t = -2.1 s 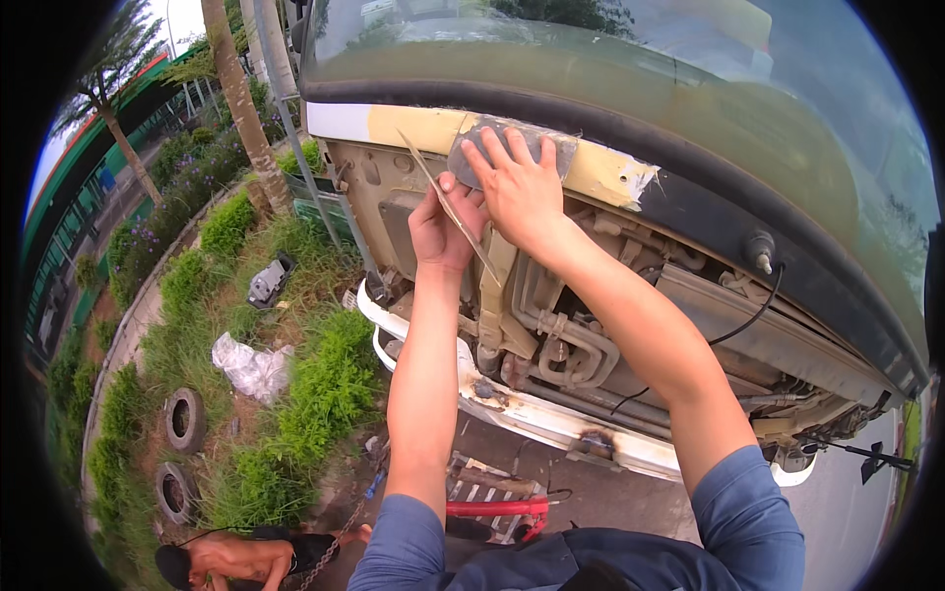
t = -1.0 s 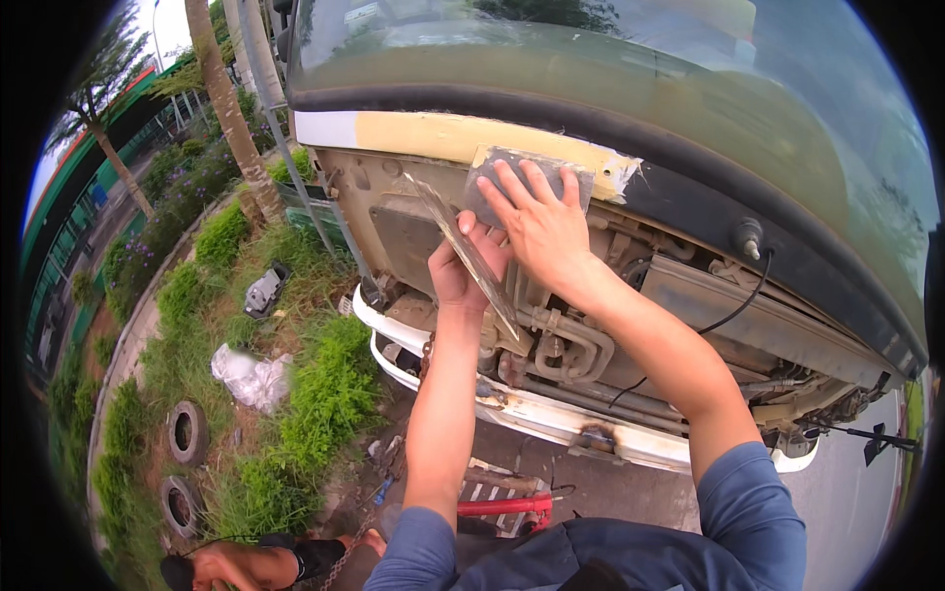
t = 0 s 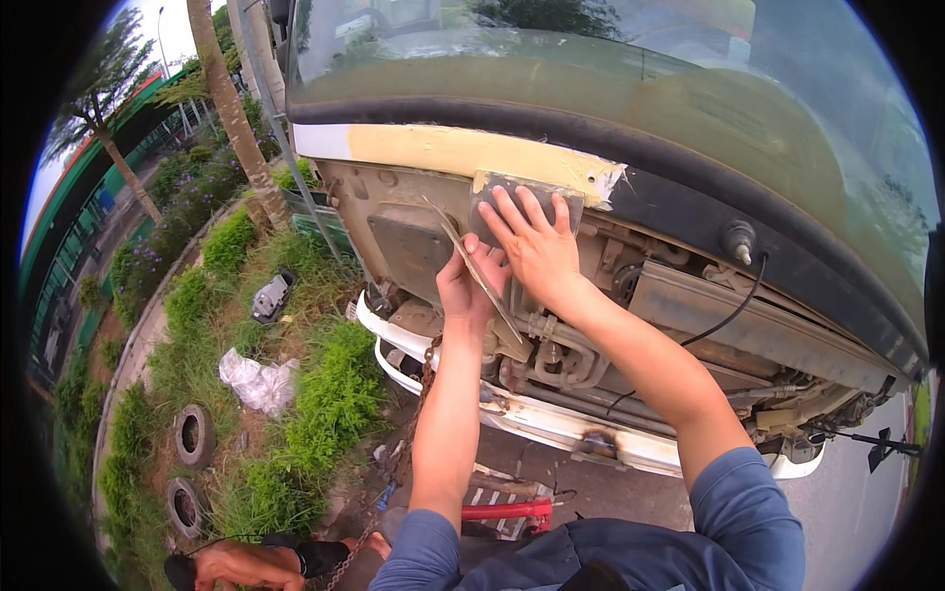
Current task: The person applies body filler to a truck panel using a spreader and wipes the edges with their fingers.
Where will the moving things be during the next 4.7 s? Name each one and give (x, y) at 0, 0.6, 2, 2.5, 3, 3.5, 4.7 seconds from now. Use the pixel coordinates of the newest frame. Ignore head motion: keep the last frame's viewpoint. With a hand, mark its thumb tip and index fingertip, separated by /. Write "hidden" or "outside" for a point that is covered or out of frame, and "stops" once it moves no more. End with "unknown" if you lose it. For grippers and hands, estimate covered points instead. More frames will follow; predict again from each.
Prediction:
metal filler spreader: (526, 211) (560, 218) (564, 253) (557, 208) (549, 235) (613, 268) (578, 398)
wide metal filler plate: (472, 267) (504, 281) (519, 305) (512, 261) (511, 278) (500, 347) (517, 411)
left hand: (455, 240)/(472, 251) (481, 250)/(501, 261) (495, 280)/(512, 291) (480, 233)/(499, 242) (480, 255)/(499, 265) (475, 360)/(474, 337) (507, 424)/(487, 402)
right hand: (516, 242)/(489, 207) (549, 249)/(522, 210) (549, 280)/(528, 243) (540, 238)/(518, 200) (535, 261)/(514, 225) (627, 272)/(613, 267) (594, 415)/(582, 393)

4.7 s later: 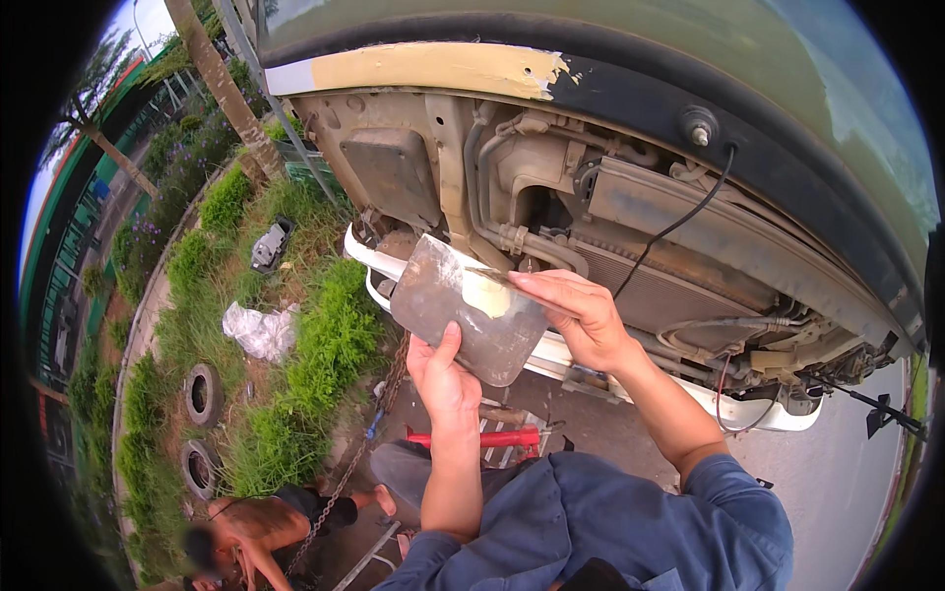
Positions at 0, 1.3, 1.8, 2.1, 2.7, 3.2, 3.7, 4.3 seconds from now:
metal filler spreader: (520, 288) (585, 104) (575, 120) (572, 136) (516, 257) (514, 400) (519, 378) (527, 380)
wide metal filler plate: (468, 310) (428, 358) (424, 354) (419, 355) (432, 355) (413, 362) (412, 391) (407, 406)
left hand: (457, 324)/(438, 302) (414, 372)/(403, 353) (409, 368)/(398, 350) (405, 368)/(395, 350) (416, 371)/(405, 351) (403, 379)/(390, 363) (411, 410)/(391, 393) (399, 426)/(386, 406)
right hand: (541, 310)/(520, 280) (569, 119)/(563, 77) (563, 142)/(551, 100) (560, 158)/(545, 115) (524, 252)/(516, 255) (526, 401)/(543, 398) (526, 365)/(516, 355) (537, 380)/(530, 356)

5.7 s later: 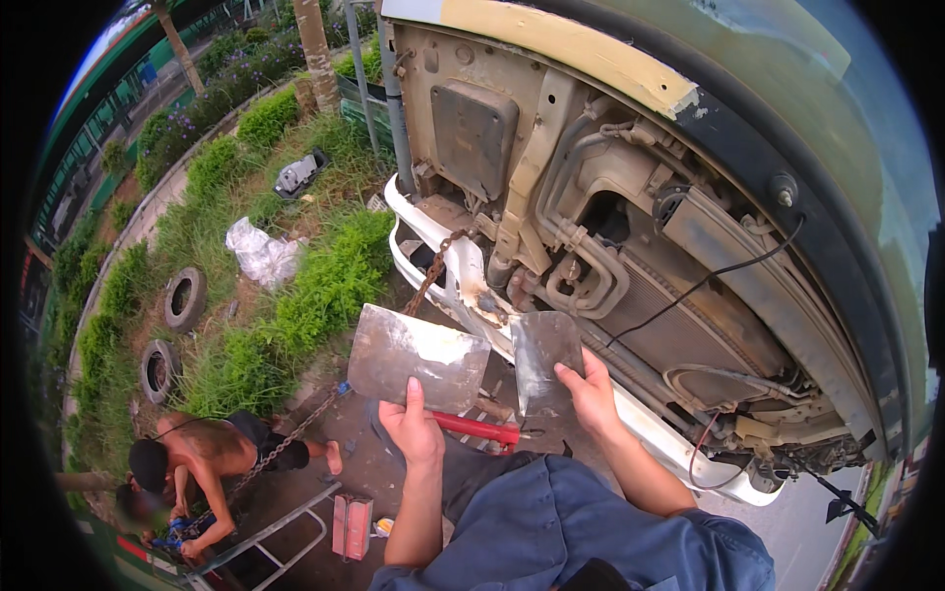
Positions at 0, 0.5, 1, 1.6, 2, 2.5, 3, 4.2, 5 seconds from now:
metal filler spreader: (546, 362) (558, 376) (529, 348) (540, 388) (521, 393) (518, 395) (519, 391) (547, 356) (580, 335)
wide metal filler plate: (418, 361) (420, 370) (415, 358) (435, 376) (428, 371) (429, 370) (433, 367) (465, 365) (460, 389)
left hand: (414, 381)/(406, 365) (414, 388)/(407, 374) (417, 380)/(407, 365) (425, 391)/(422, 379) (421, 386)/(419, 375) (421, 383)/(419, 375) (422, 376)/(418, 366) (479, 391)/(466, 364) (449, 414)/(450, 403)
right hand: (557, 366)/(553, 345) (568, 374)/(564, 357) (540, 350)/(536, 325) (547, 382)/(544, 366) (530, 387)/(525, 372) (525, 388)/(520, 373) (526, 384)/(521, 370) (561, 359)/(559, 323) (597, 335)/(594, 303)

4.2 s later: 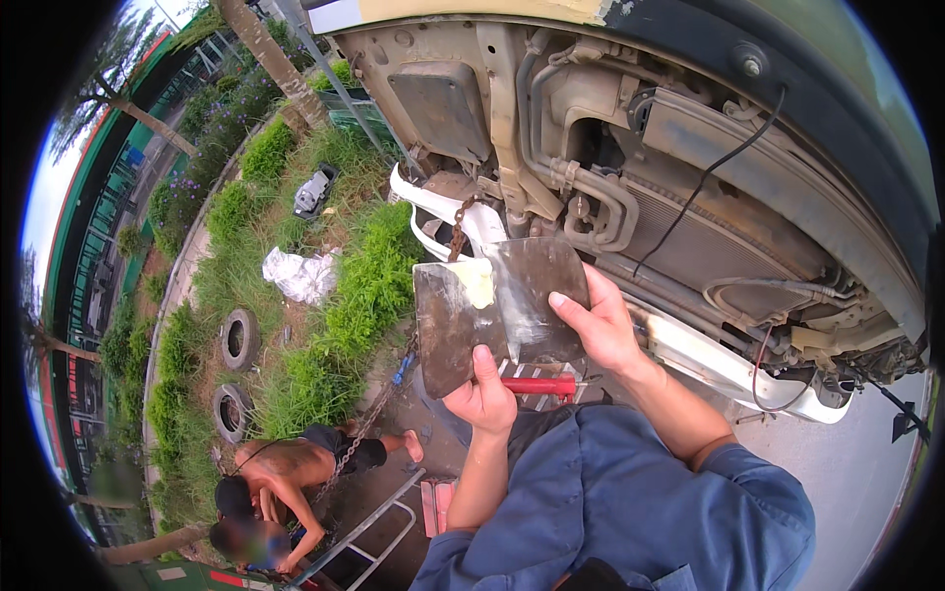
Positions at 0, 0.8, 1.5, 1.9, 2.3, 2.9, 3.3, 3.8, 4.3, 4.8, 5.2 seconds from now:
metal filler spreader: (539, 298) (565, 270) (525, 304) (517, 310) (542, 302) (606, 272) (564, 269) (569, 249) (570, 237) (604, 160) (480, 47)
wide metal filler plate: (459, 325) (472, 350) (479, 332) (472, 318) (474, 315) (440, 291) (464, 309) (509, 316) (522, 324) (440, 316) (408, 136)
left hand: (479, 347)/(459, 324) (464, 376)/(466, 366) (469, 344)/(453, 318) (471, 328)/(451, 302) (471, 327)/(444, 299) (438, 321)/(400, 301) (471, 323)/(454, 307) (504, 340)/(500, 329) (522, 349)/(519, 336) (411, 317)/(415, 300) (390, 117)/(397, 115)
right hand: (552, 299)/(544, 263) (582, 266)/(573, 234) (560, 325)/(540, 303) (568, 326)/(533, 312) (590, 316)/(552, 307) (627, 267)/(617, 266) (594, 266)/(577, 254) (607, 242)/(580, 232) (602, 221)/(582, 211) (610, 195)/(605, 142) (467, 76)/(444, 41)

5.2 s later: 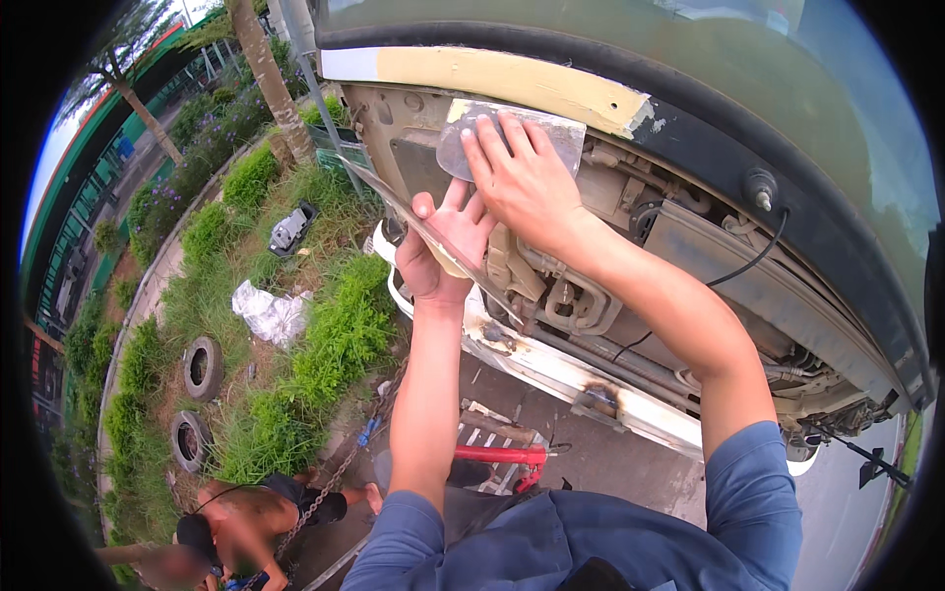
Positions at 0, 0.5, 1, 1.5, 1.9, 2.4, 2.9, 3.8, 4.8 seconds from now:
metal filler spreader: (512, 145) (498, 90) (501, 85) (492, 90) (501, 98) (514, 111) (534, 94) (514, 137) (523, 242)
wide metal filler plate: (434, 244) (433, 135) (437, 127) (435, 132) (441, 165) (465, 176) (473, 141) (469, 180) (477, 293)
left hand: (416, 218)/(424, 218) (414, 126)/(424, 120) (420, 117)/(430, 112) (416, 124)/(431, 116) (425, 156)/(438, 152) (434, 148)/(446, 146) (453, 128)/(466, 123) (447, 169)/(461, 171) (454, 307)/(439, 288)
right hand: (494, 175)/(477, 131) (475, 117)/(462, 79) (477, 112)/(465, 77) (469, 125)/(462, 84) unknown

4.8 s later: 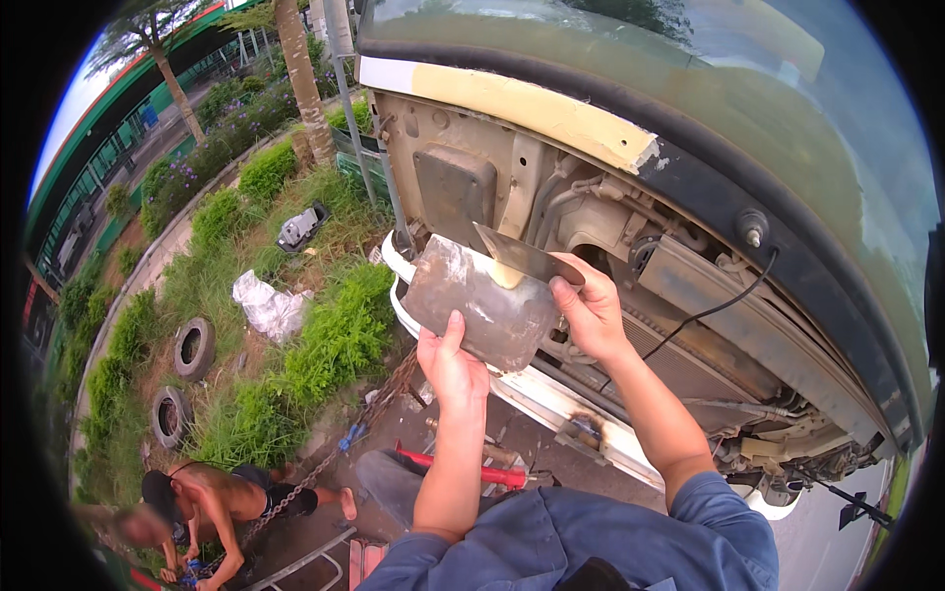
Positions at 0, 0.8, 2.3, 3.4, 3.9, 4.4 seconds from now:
metal filler spreader: (527, 257) (622, 315) (579, 190) (583, 141) (561, 158) (555, 199)
wide metal filler plate: (478, 303) (472, 284) (481, 272) (525, 164) (513, 185) (505, 231)
left hand: (456, 312)/(444, 294) (462, 309)/(430, 288) (474, 249)/(485, 248) (497, 145)/(518, 141) (490, 166)/(508, 165) (485, 210)/(499, 210)
right hand: (553, 286)/(539, 266) (640, 316)/(631, 307) (559, 218)/(555, 174) (553, 164)/(557, 121) (533, 185)/(537, 145) (534, 221)/(531, 184)

